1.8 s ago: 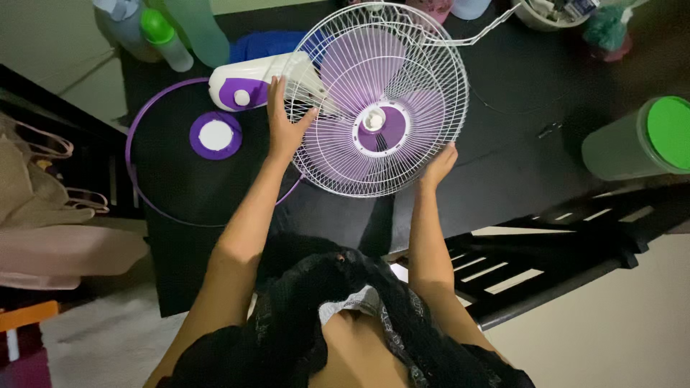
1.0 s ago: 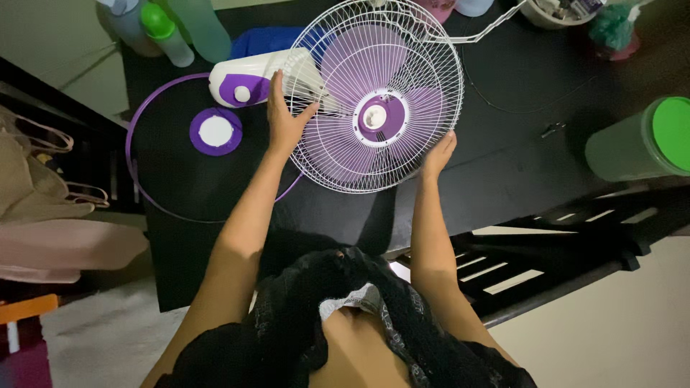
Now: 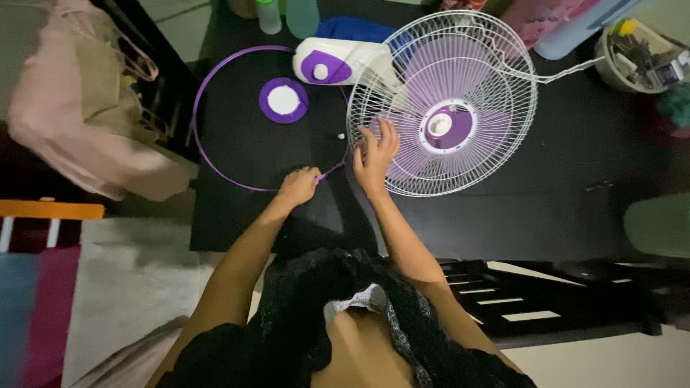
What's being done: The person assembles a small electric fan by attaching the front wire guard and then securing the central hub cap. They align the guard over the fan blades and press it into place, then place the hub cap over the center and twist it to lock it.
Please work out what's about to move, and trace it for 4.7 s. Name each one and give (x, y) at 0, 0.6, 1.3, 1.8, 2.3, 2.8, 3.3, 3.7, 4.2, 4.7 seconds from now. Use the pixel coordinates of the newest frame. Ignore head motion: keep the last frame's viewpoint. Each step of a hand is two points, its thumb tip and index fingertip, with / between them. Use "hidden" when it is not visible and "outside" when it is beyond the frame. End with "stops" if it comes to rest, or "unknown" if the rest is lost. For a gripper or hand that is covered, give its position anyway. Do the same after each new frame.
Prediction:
white wire front fan guard: (442, 106) (472, 119) stops
purple plastic rim ring: (274, 119) (253, 144) (301, 177) (304, 170) (439, 130) (480, 111) (477, 96) (452, 114) (450, 115) (470, 107)
left hand: (317, 180)/(317, 174) (307, 208)/(305, 204) (334, 197)/(331, 187) (301, 149)/(288, 143) (227, 125)/(248, 112) (363, 80)/(363, 63) (371, 68)/(371, 58) (360, 75)/(359, 62) (360, 84)/(359, 69) (395, 54)/(398, 38)
right hand: (358, 147)/(362, 128) (352, 181)/(345, 172) (391, 185)/(406, 165) (395, 185)/(414, 169) (461, 173)/(474, 160) (525, 187)/(533, 179) (539, 166)/(544, 163) (522, 167)/(532, 157) (524, 156)/(523, 149) (529, 158)/(545, 153)

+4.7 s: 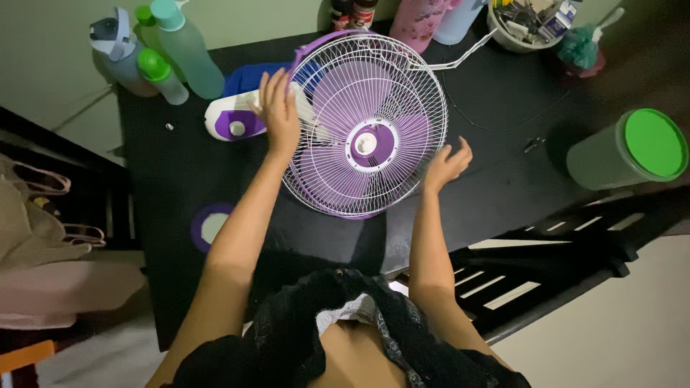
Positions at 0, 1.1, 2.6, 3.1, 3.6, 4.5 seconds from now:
purple plastic rim ring: (363, 125) (367, 132) (381, 119) (366, 136) (364, 135) (364, 130)
left hand: (290, 93)/(288, 78) (281, 109)/(289, 96) (315, 44)/(313, 38) (318, 64)/(317, 58) (313, 66)/(313, 60) (310, 63)/(309, 57)
right hand: (448, 148)/(461, 140) (458, 131)/(484, 119) (477, 105)/(479, 92) (454, 115)/(452, 108) stops

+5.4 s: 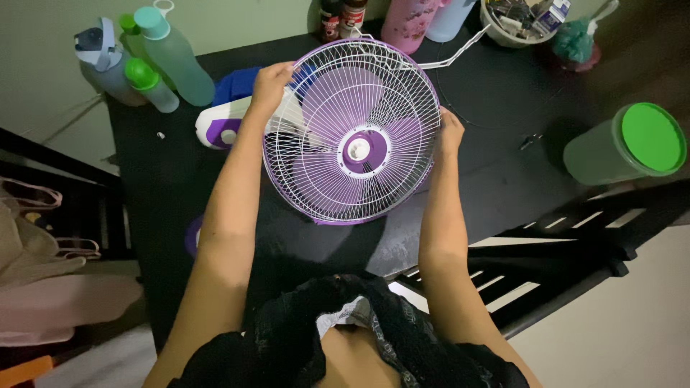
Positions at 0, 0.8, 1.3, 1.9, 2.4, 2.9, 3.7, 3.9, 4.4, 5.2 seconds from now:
purple plastic rim ring: (351, 131) (351, 127) (350, 126) (351, 127) (350, 128) (351, 127) (356, 124) (355, 124) (366, 125) (352, 123)
left hand: (291, 67)/(295, 64) (285, 73)/(290, 63) (282, 77)/(287, 66) (268, 88)/(271, 82) (271, 99)/(267, 88) (270, 97)/(266, 90) (268, 94)/(267, 86) stops
right hand: (443, 110)/(436, 107) (441, 133)/(437, 124) (439, 134)/(436, 127) (437, 136)/(434, 127) (440, 140)/(440, 141) (440, 140)/(439, 146) (350, 156)/(360, 140) (348, 149)/(362, 131) (349, 132)/(364, 126) (336, 127)/(350, 123)

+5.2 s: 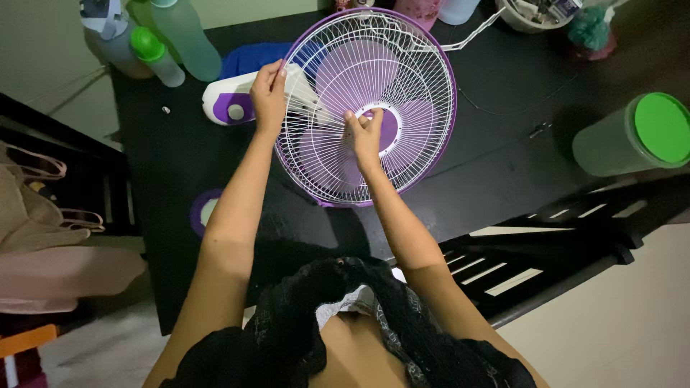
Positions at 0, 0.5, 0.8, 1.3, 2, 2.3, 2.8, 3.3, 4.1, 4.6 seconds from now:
left hand: (282, 71)/(282, 63) (284, 73)/(283, 64) (285, 72)/(284, 62) (285, 72)/(285, 63) (285, 72)/(286, 64) (282, 74)/(284, 65) (278, 78)/(280, 69) (271, 102)/(271, 88) (273, 150)/(266, 130) (278, 157)/(265, 137)
right hand: (349, 111)/(362, 108) (366, 113)/(373, 108) (456, 99)/(464, 92) (461, 96)/(453, 94) (457, 100)/(451, 97) (455, 102)/(450, 97) (456, 104)/(450, 97) (451, 112)/(449, 104) (438, 144)/(437, 137) (431, 153)/(432, 148)

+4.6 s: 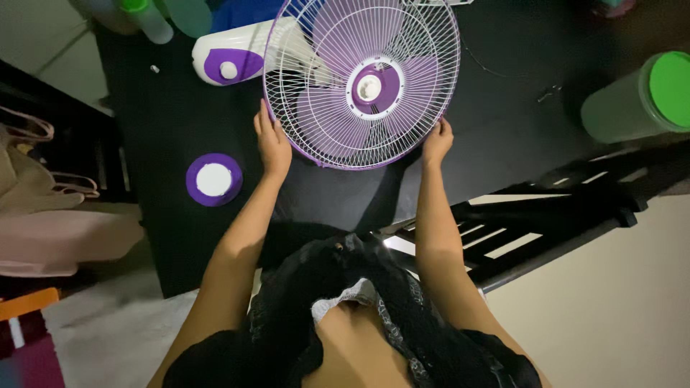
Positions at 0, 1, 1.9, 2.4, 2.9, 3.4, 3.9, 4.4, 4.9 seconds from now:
left hand: (276, 122)/(262, 100) (289, 134)/(269, 108) (289, 131)/(287, 121) (282, 126)/(285, 119) (286, 128)/(279, 121) (293, 137)/(281, 123) (288, 130)/(278, 114) (288, 134)/(275, 118) (287, 136)/(273, 116)
right hand: (438, 119)/(439, 115) (427, 127)/(429, 120) (422, 133)/(424, 125) (419, 133)/(426, 123) (422, 134)/(430, 125) (419, 133)/(429, 124) (418, 135)/(425, 127) stops

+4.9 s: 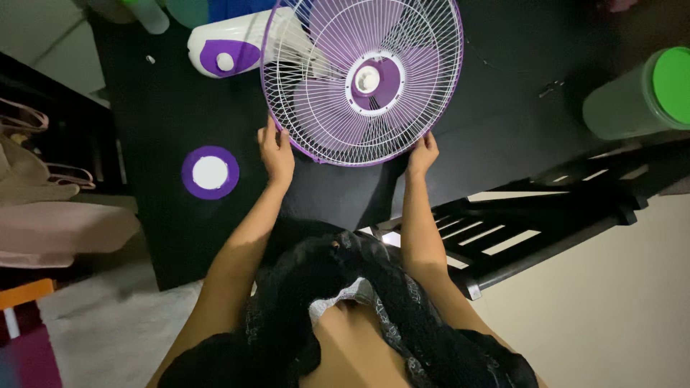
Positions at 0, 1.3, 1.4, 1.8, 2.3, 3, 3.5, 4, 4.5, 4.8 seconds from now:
left hand: (286, 131)/(271, 112) (271, 40)/(267, 18) (278, 17)/outside outside outside outside outside outside outside (287, 1)/outside
right hand: (419, 134)/(421, 125) (425, 131)/(439, 116) (426, 133)/(440, 118) (429, 138)/(440, 125) (431, 136)/(441, 122) (449, 116)/(448, 110) (444, 120)/(443, 113) (440, 122)/(441, 111) (441, 121)/(442, 110) (446, 121)/(446, 126)

